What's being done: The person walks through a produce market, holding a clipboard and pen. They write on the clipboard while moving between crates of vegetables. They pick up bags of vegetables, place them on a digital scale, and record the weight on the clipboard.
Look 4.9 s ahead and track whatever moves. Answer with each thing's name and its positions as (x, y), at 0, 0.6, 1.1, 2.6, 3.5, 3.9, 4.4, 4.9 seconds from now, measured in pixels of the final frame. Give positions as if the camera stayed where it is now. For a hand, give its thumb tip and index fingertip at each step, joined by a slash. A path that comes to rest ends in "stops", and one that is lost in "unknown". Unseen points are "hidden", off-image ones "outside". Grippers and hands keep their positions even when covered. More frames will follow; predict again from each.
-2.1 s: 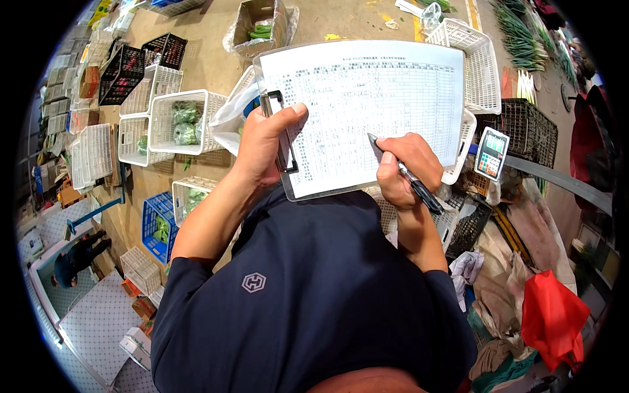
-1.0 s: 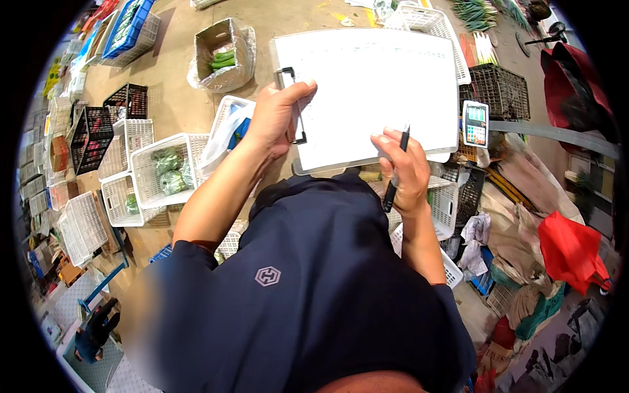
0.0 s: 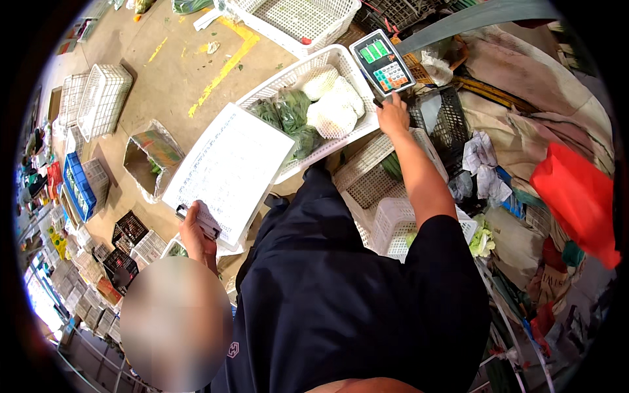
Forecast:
clipboard with paper form: (230, 173) (244, 162) (236, 165) (312, 348) (244, 324) (177, 294) (135, 244) (160, 209)
black pen: (378, 103) (390, 92) (333, 160) (315, 361) (274, 347) (225, 328) (228, 304) (178, 250)
left hand: (195, 204)/(198, 203) (212, 188)/(212, 187) (200, 185)/(204, 179) (296, 341)/(297, 339) (251, 322)/(251, 322) (202, 302)/(198, 302) (147, 264)/(148, 259) (160, 238)/(160, 222)
right hand: (377, 109)/(384, 107) (390, 96)/(396, 97) (311, 146)/(302, 136) (309, 356)/(307, 360) (266, 340)/(261, 344) (218, 320)/(210, 323) (222, 291)/(208, 296) (181, 244)/(171, 230)

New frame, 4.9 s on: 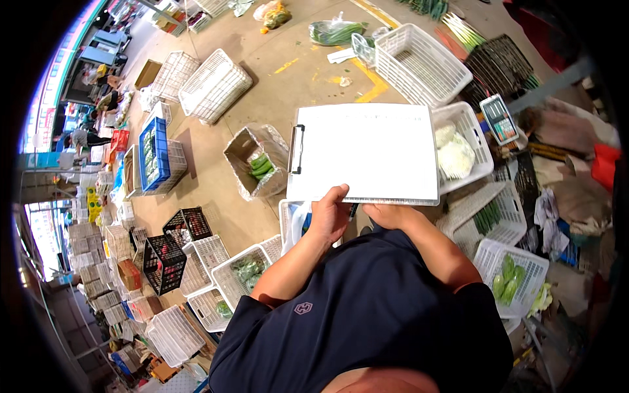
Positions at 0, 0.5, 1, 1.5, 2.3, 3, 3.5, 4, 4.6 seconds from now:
clipboard with paper form: (364, 154) (302, 77) (224, 30) (208, 40) (211, 70) (201, 53) (190, 61) (247, 2) (316, 11)
black pen: (354, 209) (314, 122) (233, 50) (212, 52) hidden hidden hidden hidden (293, 10)
yellow plastic bag of produce: (276, 18) (276, 18) (276, 18) (276, 18) (276, 18) (273, 18) (283, 8) (275, 23) (289, 98)
left hand: (344, 185)/(343, 172) (300, 107)/(294, 106) (225, 46)/(220, 47) (205, 50)/(205, 52) (215, 65)/(212, 72) (202, 57)/(198, 64) (185, 63)/(185, 65) (241, 2)/outside (305, 6)/(308, 6)
right hand: (363, 202)/(355, 185) (345, 124)/(346, 118) (378, 89)/(379, 87) (340, 55)/(342, 58) (281, 10)/(282, 9) (286, 16)/(289, 18) (284, 12)/(284, 16) (273, 23)/(268, 30) (286, 107)/(285, 112)

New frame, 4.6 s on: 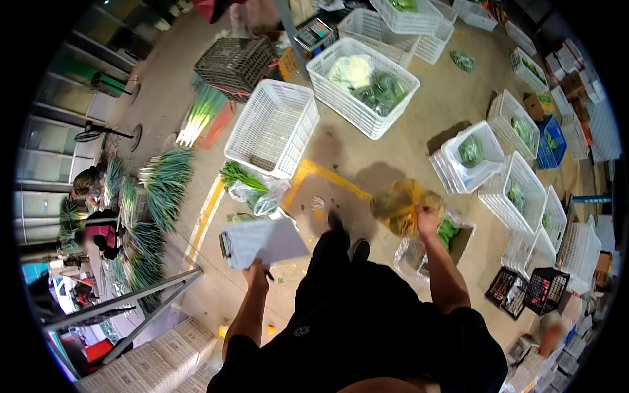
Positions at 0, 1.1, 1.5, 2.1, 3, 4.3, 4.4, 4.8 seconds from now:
clipboard with paper form: (263, 243) (325, 135) (325, 141) (328, 150) (326, 156) (329, 152) (329, 153) (325, 156)
yellow plastic bag of produce: (405, 206) (420, 172) (402, 107) hidden hidden hidden hidden hidden
clear bag of dark greens: (388, 86) (388, 86) (388, 86) (387, 83) (331, 86) stops
clear bag of leafy greens: (379, 104) (379, 104) (379, 104) (379, 104) (379, 104) (355, 62) stops
left hand: (260, 260)/(257, 257) (319, 139)/(317, 139) (323, 146)/(318, 146) (328, 154)/(326, 158) (328, 159)/(324, 163) (330, 156)/(327, 160) (329, 157)/(326, 160) (325, 159)/(321, 162)
right hand: (417, 202)/(417, 206) (422, 180)/(424, 186) (407, 100)/(412, 98) (399, 87)/(400, 80) (359, 79)/(365, 73) (353, 68)/(352, 60) (361, 72)/(361, 66) (385, 110)/(397, 113)

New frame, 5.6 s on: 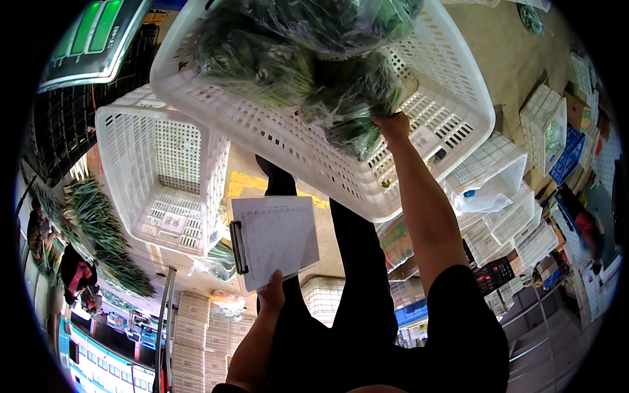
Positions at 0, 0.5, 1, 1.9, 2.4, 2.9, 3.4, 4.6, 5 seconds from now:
clipboard with paper form: (274, 240) (283, 234) (283, 237) (272, 241) (280, 233) (279, 234) (270, 234) (276, 233) (283, 225)
yellow plastic bag of produce: hidden hidden hidden hidden hidden hidden hidden (420, 177) (457, 262)
clear bag of long-stemmed greens: (354, 103) (373, 146) (219, 70) (258, 75) stops
clear bag of broad-leaf greens: (336, 73) (336, 73) (336, 73) (369, 78) (431, 110) outside (320, 10) stops
left hand: (278, 272)/(272, 263) (287, 268)/(284, 259) (287, 271)/(282, 261) (275, 273)/(270, 263) (282, 267)/(278, 259) (283, 266)/(279, 258) (271, 267)/(265, 256) (275, 267)/(270, 257) (280, 261)/(276, 251)
right hand: (373, 119)/(384, 120) (409, 166)/(427, 158) (272, 57)/(294, 24) (355, 86)/(374, 94) (451, 130)/(458, 129) outside (509, 124)/(503, 120) (412, 189)/(408, 188) (467, 290)/(474, 271)

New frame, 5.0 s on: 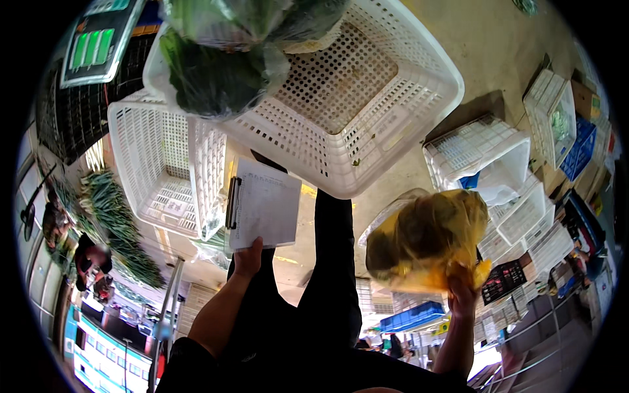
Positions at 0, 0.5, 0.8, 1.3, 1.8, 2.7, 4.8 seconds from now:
yellow plastic bag of produce: (428, 241) (304, 130) (308, 84) (249, 91) stops
clear bag of long-stemmed greens: (221, 77) (221, 77) (221, 77) (221, 77) (221, 77) (221, 77) (288, 121)
clear bag of broad-leaf greens: (226, 20) (226, 20) (226, 20) (226, 20) outside (373, 76) (408, 66)
right hand: (451, 280)/(460, 259) (440, 176)/(444, 154) (373, 90)/(373, 89) (372, 77)/(377, 77) outside (400, 84)/(401, 71) (325, 136)/(328, 121)

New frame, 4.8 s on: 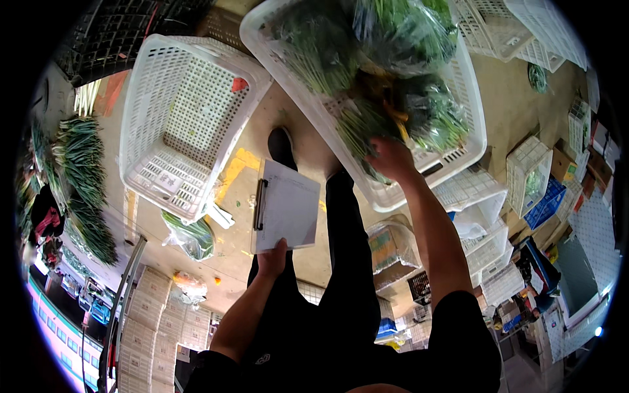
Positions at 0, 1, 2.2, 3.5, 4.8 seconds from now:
clipboard with paper form: (287, 206) (285, 206) (284, 205) (399, 283) outside
black pen: hidden hidden hidden (351, 303) outside
clear bag of leafy greens: (405, 34) (407, 128) (372, 105) hidden hidden
left hand: (283, 240)/(282, 233) (281, 239)/(278, 229) (279, 239)/(276, 231) (338, 323)/(359, 307) outside
right hand: (372, 155)/(376, 142) (426, 147)/(435, 132) (355, 101)/(382, 76) (372, 300)/(365, 288) unknown

